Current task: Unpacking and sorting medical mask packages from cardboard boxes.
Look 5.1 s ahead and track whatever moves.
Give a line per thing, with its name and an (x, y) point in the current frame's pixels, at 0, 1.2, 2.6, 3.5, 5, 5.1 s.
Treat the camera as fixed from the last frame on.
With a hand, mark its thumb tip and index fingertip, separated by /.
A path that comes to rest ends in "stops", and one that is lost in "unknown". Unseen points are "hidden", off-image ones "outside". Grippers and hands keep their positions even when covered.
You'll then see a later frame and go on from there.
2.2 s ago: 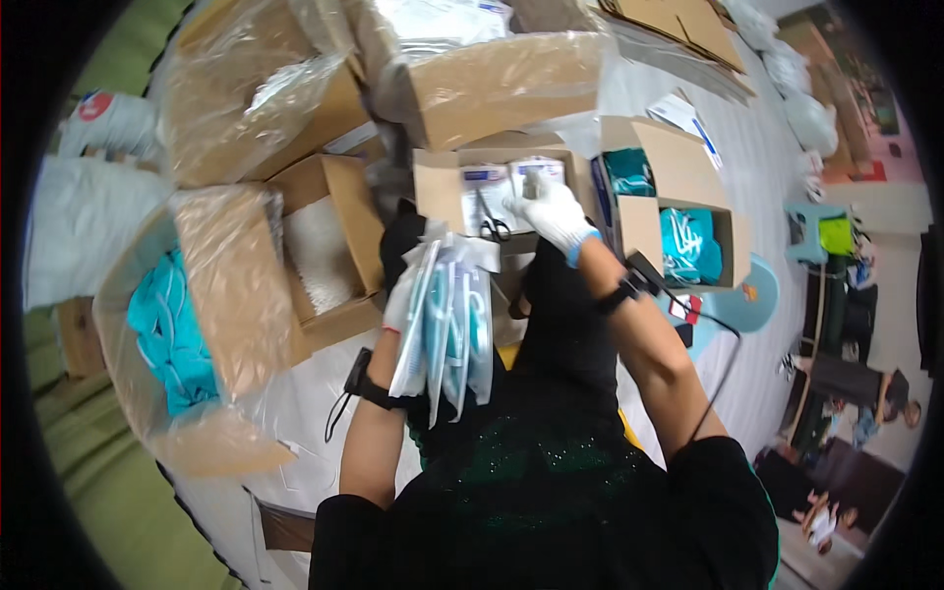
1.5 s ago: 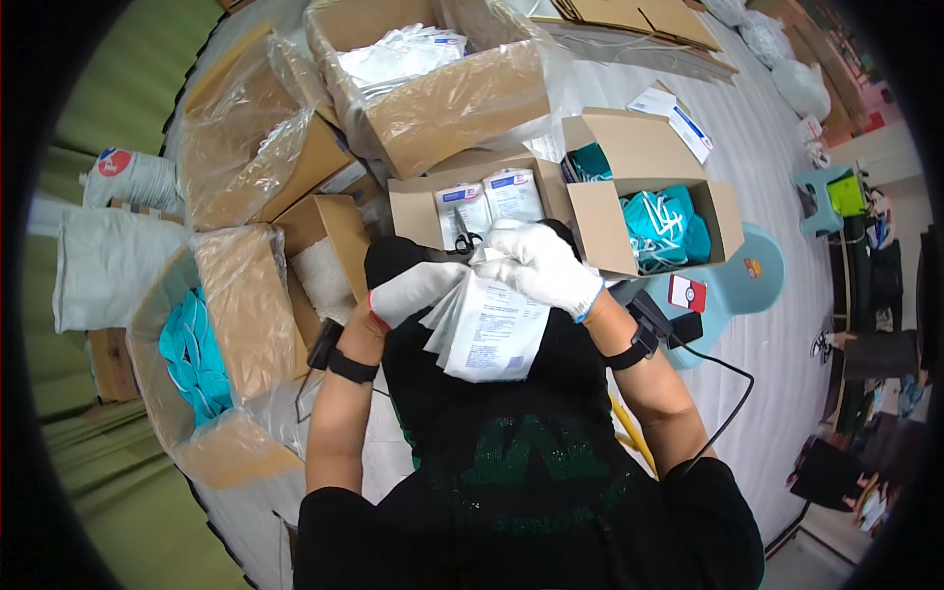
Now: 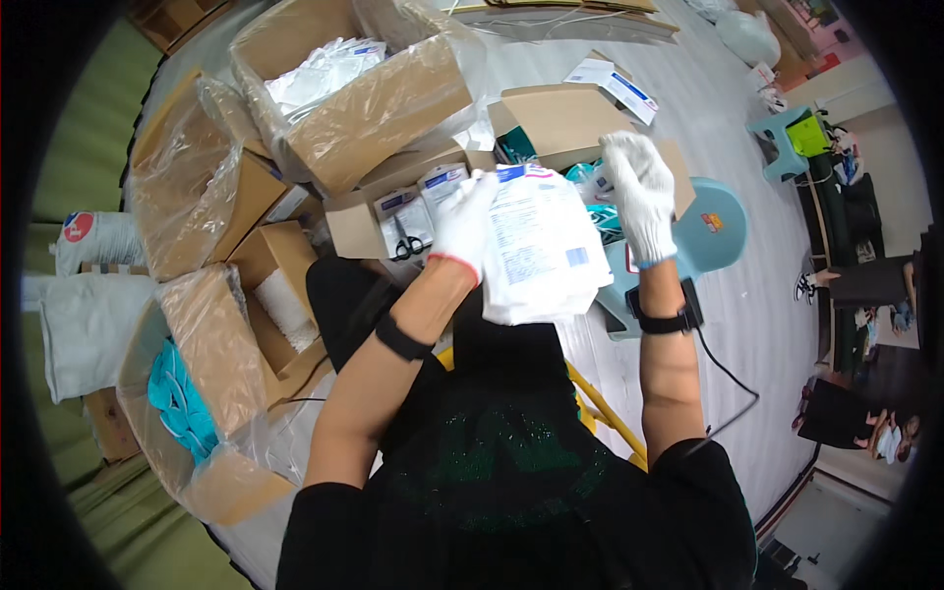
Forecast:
bunch of white mask packets: (538, 246) (605, 197) (622, 188) (669, 204) (421, 68) (383, 27)
left hand: (489, 174)/(502, 175) (575, 185)/(573, 160) (569, 233)/(572, 227) (608, 196)/(596, 155) (396, 184)/(402, 183) (388, 215)/(394, 214)
right hand: (608, 151)/(601, 150) (614, 203)/(620, 199) (650, 168)/(658, 171) (740, 205)/(735, 200) (455, 92)/(457, 82) (421, 58)/(417, 58)

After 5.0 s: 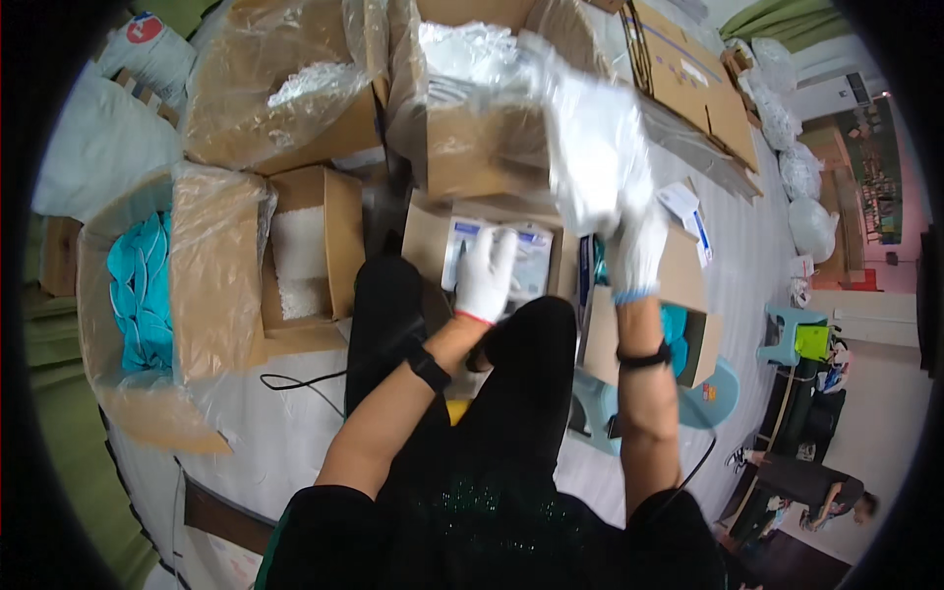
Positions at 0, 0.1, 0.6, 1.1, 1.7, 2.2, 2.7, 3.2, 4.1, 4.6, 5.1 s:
black-handled scissors: hidden hidden (463, 271) (497, 307) (544, 356) (545, 350) (591, 300) (571, 386) (521, 409) (517, 383) (511, 391)
bunch of white mask packets: (593, 140) (585, 73) (497, 75) stops
bunch of white mask packets: (531, 261) (531, 261) (531, 261) (531, 261) (523, 266) (524, 255) (522, 277) (517, 330) (490, 295) (494, 307) (454, 347)
left hand: (513, 241)/(513, 239) (475, 255)/(478, 255) (451, 291)/(455, 284) (455, 251)/(459, 247) (519, 243)/(497, 233) (515, 236)/(508, 236) (536, 343)/(548, 336) (497, 333)/(521, 304) (450, 274)/(448, 267) (461, 308)/(453, 302) (427, 312)/(449, 295)
right hand: (618, 198)/(622, 185) (614, 143)/(604, 136) (466, 287)/(476, 281) (450, 280)/(455, 282) (533, 389)/(544, 366) (529, 382)/(538, 359) (567, 319)/(558, 312) (545, 341)/(540, 334) (507, 390)/(491, 375) (498, 376)/(494, 365) (489, 378)/(490, 361)

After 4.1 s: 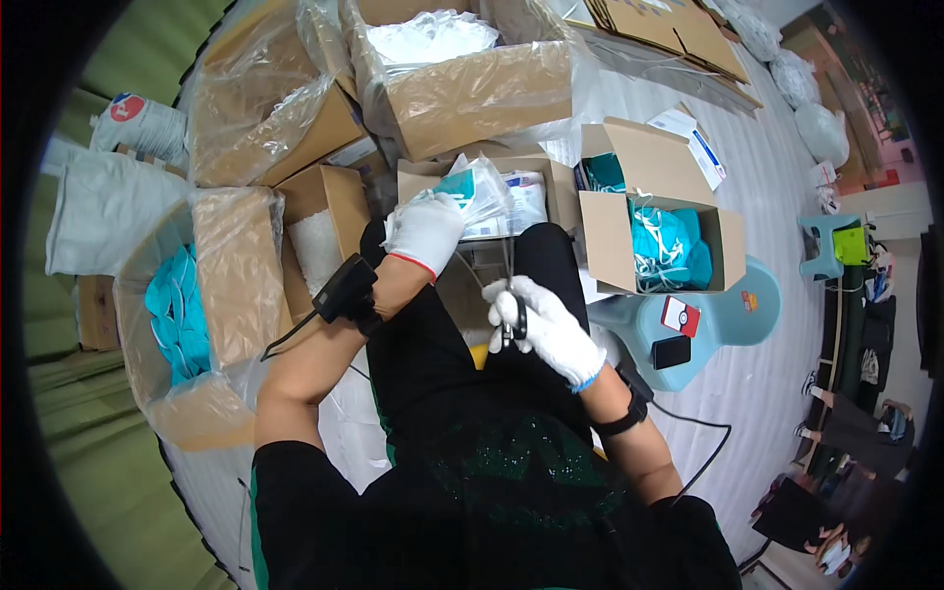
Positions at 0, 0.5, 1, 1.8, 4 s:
bunch of white mask packets: (460, 204) (473, 219) (445, 261) (468, 272) (542, 193)
left hand: (441, 214)/(439, 208) (459, 243)/(452, 241) (419, 244)/(443, 231) (437, 256)/(460, 244) (494, 138)/(517, 148)
right hand: (501, 295)/(491, 292) (496, 291)/(496, 285) (490, 296)/(493, 285) (474, 318)/(465, 303) (615, 237)/(588, 238)

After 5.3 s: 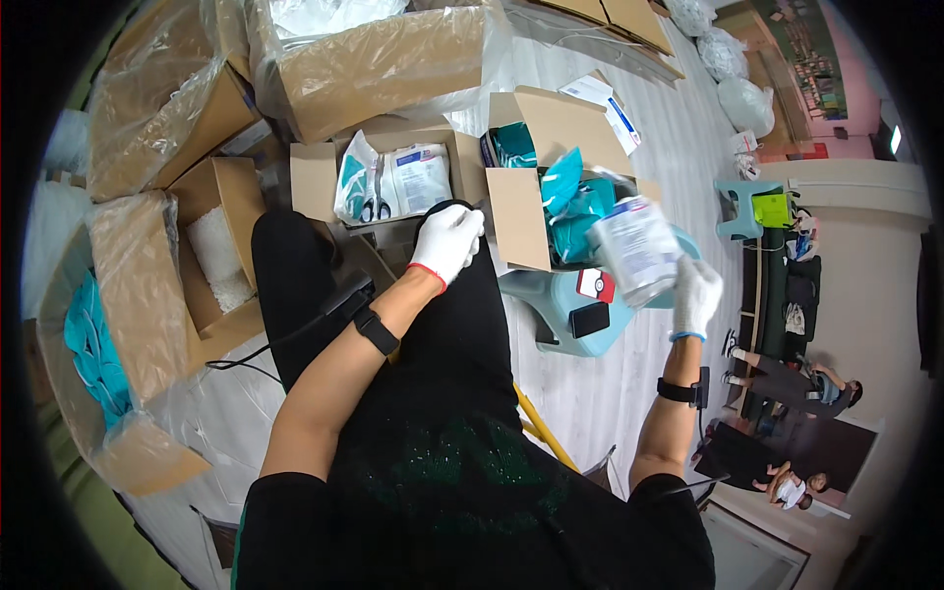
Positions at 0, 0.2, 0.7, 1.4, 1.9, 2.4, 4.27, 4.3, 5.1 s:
black-handled scissors: (373, 202) (373, 202) (373, 202) (368, 196) (364, 192) (395, 156) hidden hidden (476, 342)
bunch of white mask packets: (637, 251) (660, 252) (682, 237) (430, 43) (344, 13) stops
bunch of white mask packets: (356, 177) (356, 177) (356, 177) (356, 177) (347, 173) (360, 169) (383, 178) (384, 181) (422, 293)
left hand: (480, 212)/(478, 233) (487, 217)/(484, 238) (550, 278)/(543, 236) (362, 182)/(367, 189) (346, 194)/(338, 189) (364, 198)/(355, 179) (407, 207)/(405, 203) (413, 216)/(412, 211) (402, 286)/(418, 266)
right hand: (687, 258)/(681, 274) (711, 264)/(703, 278) (698, 268)/(689, 260) (472, 55)/(469, 72) (380, 201)/(392, 201) (394, 186)/(405, 186) (446, 220)/(442, 225) (444, 213)/(441, 221) (468, 281)/(446, 264)

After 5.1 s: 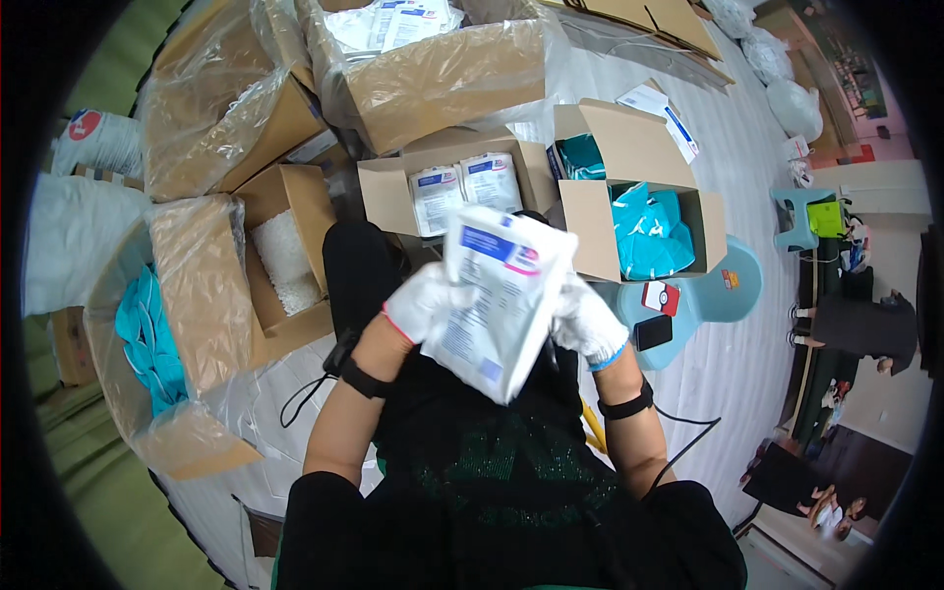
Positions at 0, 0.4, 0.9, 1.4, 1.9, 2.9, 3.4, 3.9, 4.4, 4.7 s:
black-handled scissors: (552, 348) (555, 319) (558, 284) (508, 280) (502, 274) (444, 208) (443, 217) (441, 226) stops
bunch of white mask packets: (499, 299) (488, 277) (444, 229) (428, 227) (422, 233) (375, 278) (392, 285) (468, 288) (577, 288) (632, 262)
left hand: (479, 293)/(494, 274) (470, 273)/(483, 259) (426, 244)/(427, 222) (445, 246)/(448, 219) (444, 250)/(450, 225) (365, 277)/(366, 260) (388, 284)/(390, 268) (464, 248)/(461, 253) (532, 209)/(549, 238) (595, 176)/(600, 203)
right hand: (544, 289)/(521, 273) (523, 321)/(507, 296) (543, 312)/(541, 289) (501, 299)/(497, 292) (492, 287)/(487, 282) (446, 228)/(459, 213) (400, 202)/(399, 203) (447, 216)/(456, 227) (670, 165)/(663, 189) (679, 289)/(691, 261)

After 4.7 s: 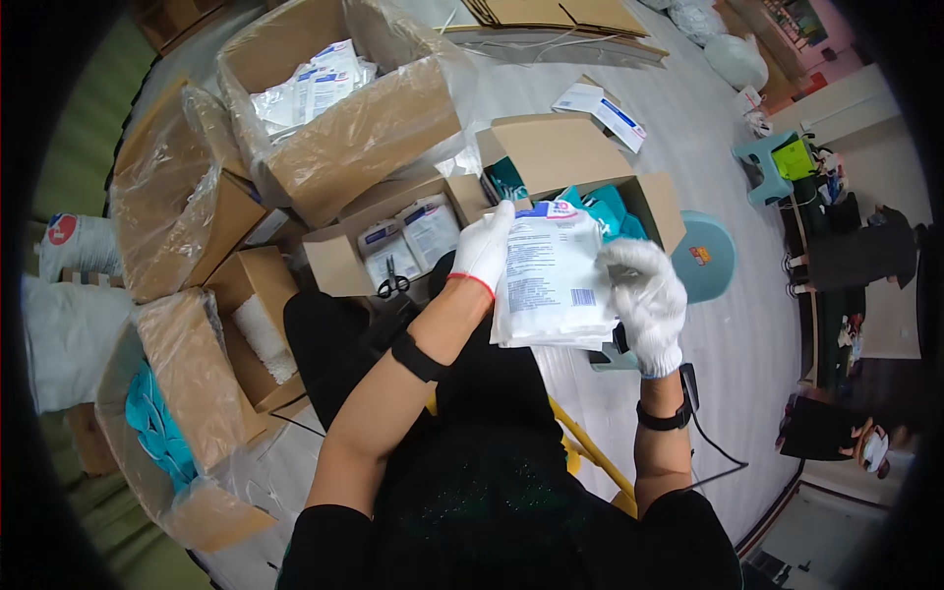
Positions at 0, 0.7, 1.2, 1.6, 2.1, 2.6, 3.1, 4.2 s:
bunch of white mask packets: (553, 277) (594, 264) (626, 227) (629, 220) (649, 211) (689, 200) (732, 201) (688, 234)
left hand: (500, 200)/(517, 224) (555, 220)/(560, 233) (502, 251)/(504, 267) (478, 276)/(480, 292) (484, 276)/(484, 292) (497, 274)/(497, 290) (592, 263)/(557, 224) (584, 230)/(547, 196)
right hand: (606, 293)/(613, 259) (645, 288)/(640, 266) (674, 237)/(674, 237) (684, 228)/(686, 232) (698, 220)/(701, 227) (727, 219)/(728, 223) (754, 233)/(744, 237) (716, 261)/(707, 265)

